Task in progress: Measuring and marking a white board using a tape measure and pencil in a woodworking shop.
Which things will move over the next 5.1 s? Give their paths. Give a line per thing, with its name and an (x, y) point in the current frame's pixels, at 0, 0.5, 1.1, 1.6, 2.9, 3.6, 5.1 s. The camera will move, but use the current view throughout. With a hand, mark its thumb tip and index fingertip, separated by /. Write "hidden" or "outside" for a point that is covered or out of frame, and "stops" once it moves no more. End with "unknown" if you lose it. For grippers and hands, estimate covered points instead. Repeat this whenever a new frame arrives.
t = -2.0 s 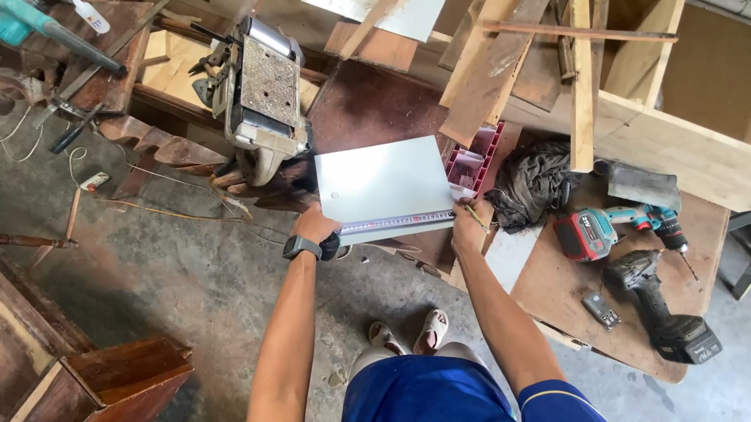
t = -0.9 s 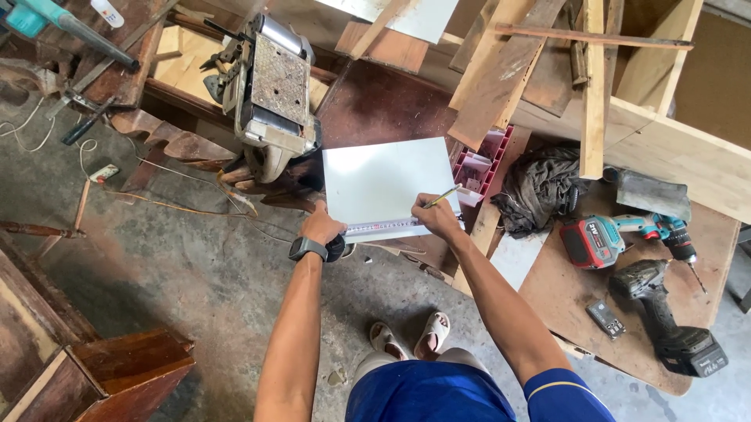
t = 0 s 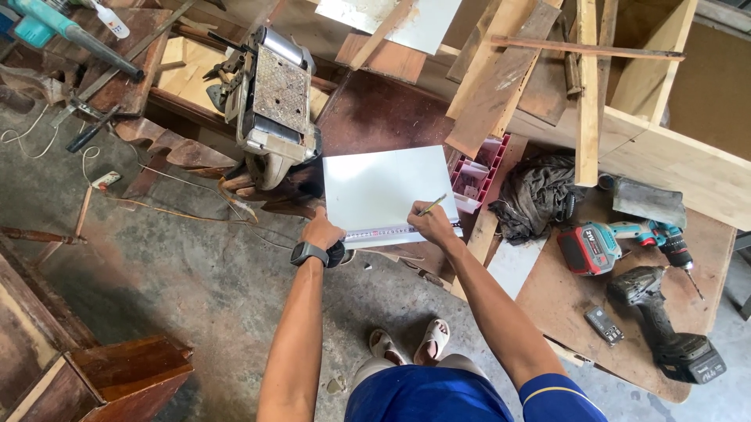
green and black tape measure: (334, 253) (334, 254) (352, 269) (409, 285) (352, 224) (352, 213) (352, 213)
yellow and black pencil: (433, 204) (437, 203) (600, 275) hidden (576, 166) (626, 187) (419, 345)
long brown wooden strip: (608, 49) (608, 49) (608, 49) (608, 49) (619, 40) (657, 61) (393, 212)
thick wooden batten with pale and dark faces: (587, 84) (587, 84) (587, 84) (621, 49) (608, 79) stops
left hand: (340, 235)/(326, 218) (340, 235)/(326, 218) (372, 246)/(365, 248) (399, 252)/(403, 267) (367, 234)/(331, 212) (380, 250)/(370, 205) (393, 175)/(390, 149)
right hand: (408, 219)/(411, 222) (410, 214)/(411, 217) (593, 237)/(585, 240) (574, 159)/(578, 174) (591, 150)/(610, 146) (671, 163)/(667, 173) (410, 318)/(411, 313)

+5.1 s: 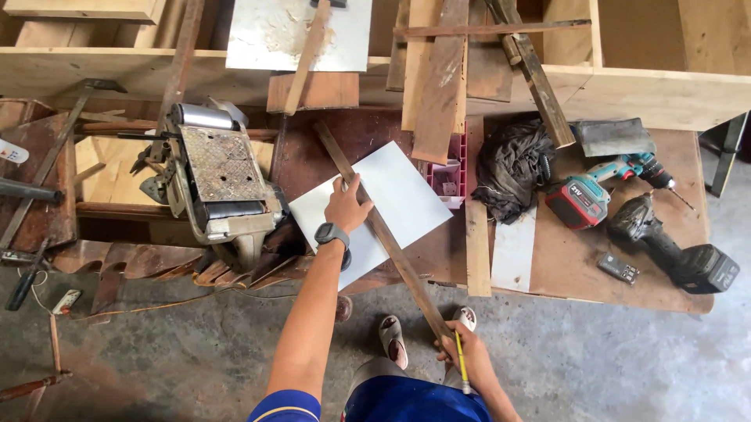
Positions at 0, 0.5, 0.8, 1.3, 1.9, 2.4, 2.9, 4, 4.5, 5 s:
yellow and black pencil: (461, 360) (411, 343) (419, 345) (423, 346) (421, 349) (422, 350) (431, 341) stops
long brown wooden strip: (385, 237) (385, 232) (390, 230) (392, 226) (393, 227) (392, 228) (397, 225) stops
right hand: (443, 337)/(441, 330) (422, 349)/(433, 316) (427, 348)/(433, 309) (434, 347)/(438, 306) (432, 351)/(436, 307) (432, 352)/(435, 311) (444, 341)/(446, 301) stops

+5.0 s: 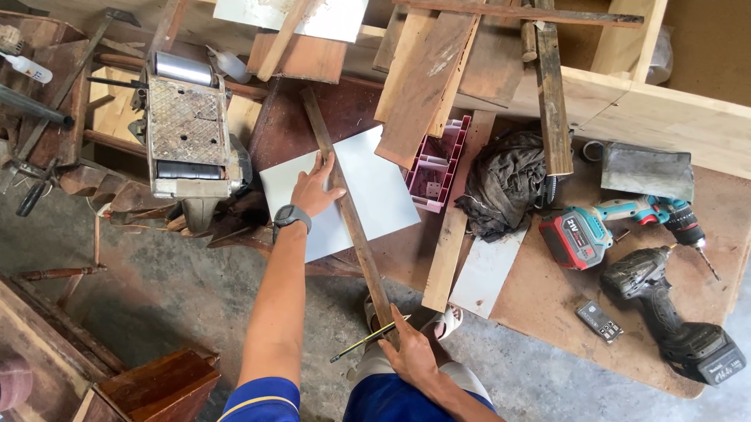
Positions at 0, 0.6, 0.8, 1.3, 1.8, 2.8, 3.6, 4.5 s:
yellow and black pencil: (368, 339) (489, 302) (533, 274) (547, 267) stops
silver utility knife: hidden hidden hidden hidden hidden (426, 251) (352, 159) (344, 163)
left hand: (342, 189)/(331, 153) (348, 194)/(335, 154) (356, 215)/(337, 152) (364, 225)/(339, 153) (359, 217)/(340, 149) (358, 215)/(335, 153) (337, 198)/(333, 149) (337, 192)/(336, 149)
right hand: (380, 342)/(393, 303) (486, 313)/(496, 296) (544, 302)/(549, 286) (544, 219)/(552, 220) (549, 176)/(573, 169) (430, 263)/(420, 248) (354, 176)/(360, 153) (344, 179)/(351, 152)

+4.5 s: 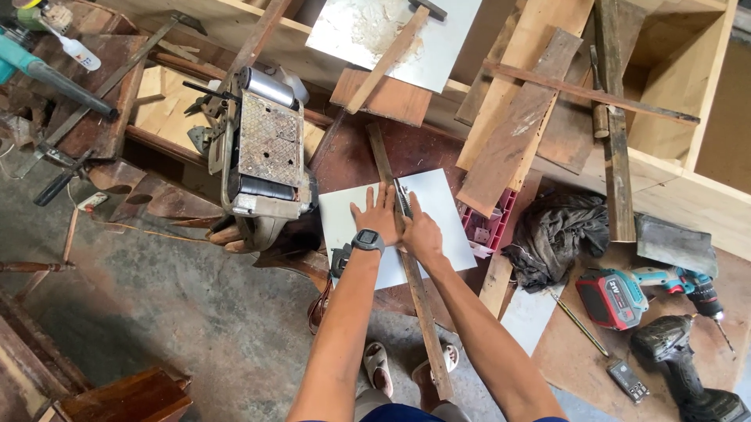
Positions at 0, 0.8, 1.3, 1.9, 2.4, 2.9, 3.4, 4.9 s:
silver utility knife: (402, 202) (403, 202) (402, 203) (410, 230) (418, 253) (423, 274) (428, 291) (401, 201)
left hand: (388, 228)/(393, 187) (394, 235)/(395, 187) (401, 246)/(392, 187) (397, 245)/(392, 188) (403, 246)/(392, 189) (405, 250)/(392, 188) (406, 252)/(392, 189) (387, 233)/(393, 186)
right hand: (401, 218)/(411, 193) (400, 214)/(406, 190) (401, 216)/(404, 194) (412, 245)/(413, 221) (422, 269)/(421, 245) (425, 292)/(428, 265) (428, 312)/(431, 286) (403, 216)/(408, 193)

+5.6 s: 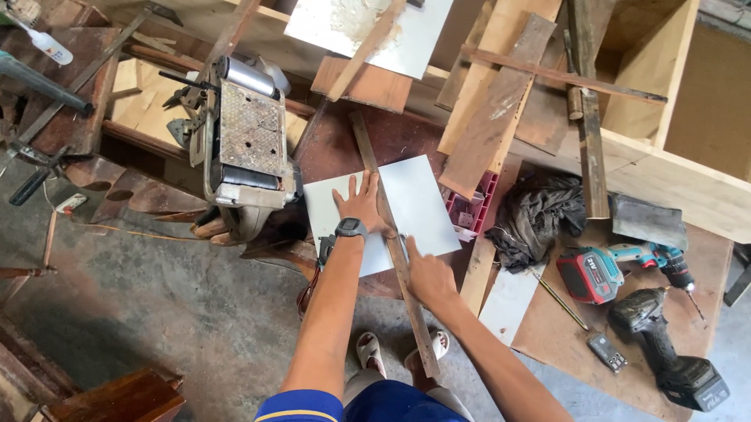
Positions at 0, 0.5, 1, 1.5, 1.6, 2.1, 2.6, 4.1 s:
green and black tape measure: (326, 250) (326, 250) (326, 250) (326, 250) (326, 250) (341, 243) (446, 261) (440, 272)
white board: (380, 218) (380, 218) (380, 218) (380, 218) (380, 218) (380, 218) (380, 218) (363, 277)
long brown wooden strip: (395, 246) (393, 246) (396, 248) (423, 270) (443, 279) (522, 254) (519, 244) (529, 275)
silver utility knife: (405, 249) (484, 273) (557, 296) (556, 304) stops
left hand: (394, 235)/(376, 174) (394, 237)/(374, 174) (402, 233)/(380, 209) (427, 260)/(413, 247) (447, 272)/(435, 259) (355, 253)/(344, 235) (457, 279)/(463, 261) (320, 307)/(341, 280)
right hand: (409, 269)/(408, 241) (463, 339)/(441, 291) (542, 316)/(569, 294) (510, 308)/(482, 297) (482, 344)/(463, 307) (531, 346)/(552, 319) (537, 341)/(561, 322) (424, 347)/(401, 327)

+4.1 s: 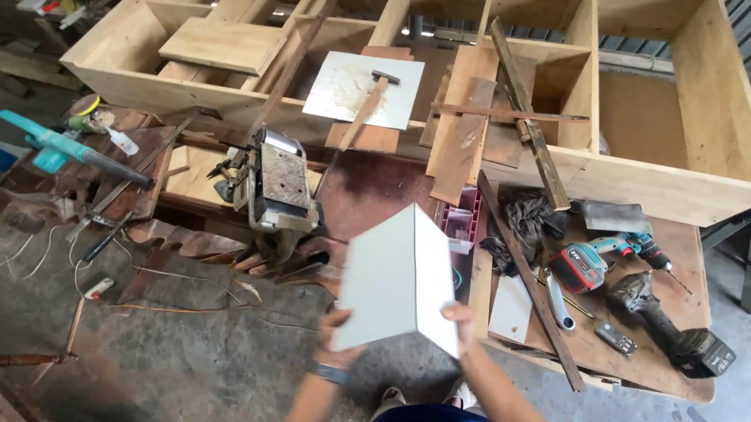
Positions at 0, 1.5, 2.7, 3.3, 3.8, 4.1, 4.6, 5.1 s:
green and black tape measure: (455, 279) (455, 279) (455, 279) (450, 270) (419, 268) (430, 288) (402, 314) (390, 367)
white board: (385, 285) (386, 217) (401, 242) stops
narrow white board piece: hidden (487, 271) (392, 213) (386, 200) stops
left hand: (351, 313)/(366, 292) (373, 228)/(363, 222) (388, 220)/(359, 201) (389, 226)/(376, 198) (423, 248)/(423, 258) (444, 280)/(433, 281) (405, 298)/(412, 298) (381, 346)/(391, 348)
right hand: (443, 317)/(422, 302) (501, 280)/(497, 277) (453, 306)/(437, 275) (439, 274)/(456, 257) (423, 264)/(427, 256) (447, 272)/(454, 270) (443, 247)/(449, 235) (410, 208)/(436, 195)

